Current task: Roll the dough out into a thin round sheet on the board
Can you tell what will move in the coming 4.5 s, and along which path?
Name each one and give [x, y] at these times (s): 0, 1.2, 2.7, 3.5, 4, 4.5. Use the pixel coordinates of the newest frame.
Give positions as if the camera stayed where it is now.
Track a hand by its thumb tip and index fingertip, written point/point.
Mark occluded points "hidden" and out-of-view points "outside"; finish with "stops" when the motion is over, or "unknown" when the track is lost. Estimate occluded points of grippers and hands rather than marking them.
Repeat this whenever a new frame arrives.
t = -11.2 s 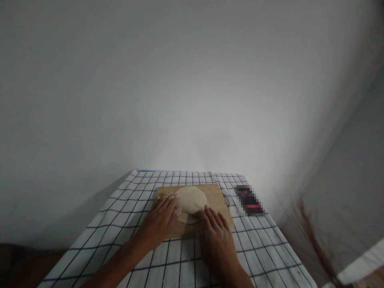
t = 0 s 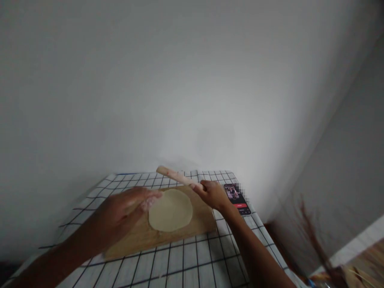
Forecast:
wooden rolling pin: [183, 179] [181, 211] [175, 210] [176, 207] [171, 195] [178, 202]
right hand: [193, 186]/[202, 195] [194, 198]/[191, 194] [190, 199]/[189, 193] [187, 192]/[189, 190] [180, 176]/[184, 177] [191, 191]/[189, 192]

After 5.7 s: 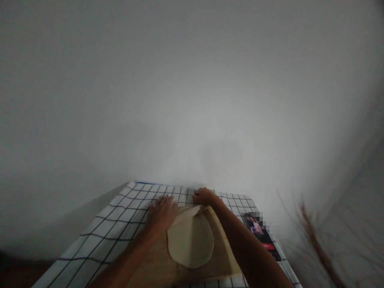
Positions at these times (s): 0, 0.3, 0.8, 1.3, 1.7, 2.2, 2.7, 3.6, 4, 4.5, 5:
wooden rolling pin: [186, 214] [193, 220] [196, 244] [197, 216] [197, 217] [192, 231] [201, 215] [199, 232] [200, 215] [203, 213] [199, 220]
left hand: [174, 203]/[173, 199] [181, 216]/[182, 207] [178, 268]/[186, 243] unknown
right hand: [194, 198]/[195, 193] [204, 207]/[201, 204] [208, 248]/[206, 229] [210, 214]/[206, 212] [211, 218]/[206, 213] [208, 218]/[204, 218] [221, 212]/[217, 214] [215, 216]/[210, 216] [217, 211]/[213, 212] [223, 212]/[219, 213] [220, 213]/[217, 211]

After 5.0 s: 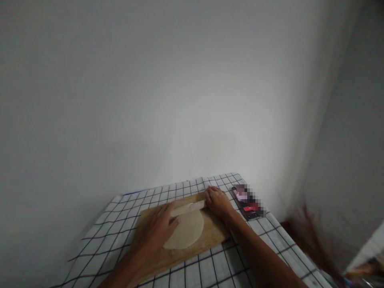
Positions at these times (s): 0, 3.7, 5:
wooden rolling pin: [188, 209] [184, 217] [185, 248]
left hand: [178, 216]/[179, 204] [168, 216]/[174, 205] [167, 265]/[176, 237]
right hand: [207, 195]/[205, 195] [199, 202]/[199, 205] [204, 252]/[201, 235]

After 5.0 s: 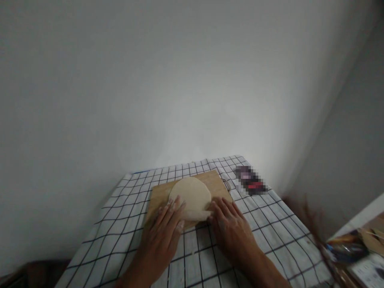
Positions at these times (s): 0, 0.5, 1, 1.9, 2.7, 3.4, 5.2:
wooden rolling pin: [194, 215] [198, 199] [198, 198] [192, 189] [193, 192] [191, 186] [189, 182]
left hand: [180, 228]/[186, 206] [185, 198]/[187, 186] [185, 197]/[187, 187] [178, 185]/[178, 178] [182, 198]/[183, 186] [180, 186]/[180, 179] [180, 178]/[183, 173]
right hand: [212, 218]/[209, 205] [210, 185]/[209, 186] [210, 187]/[207, 186] [199, 171]/[199, 173] [202, 179]/[202, 178] [201, 175]/[201, 176] [200, 176]/[201, 177]

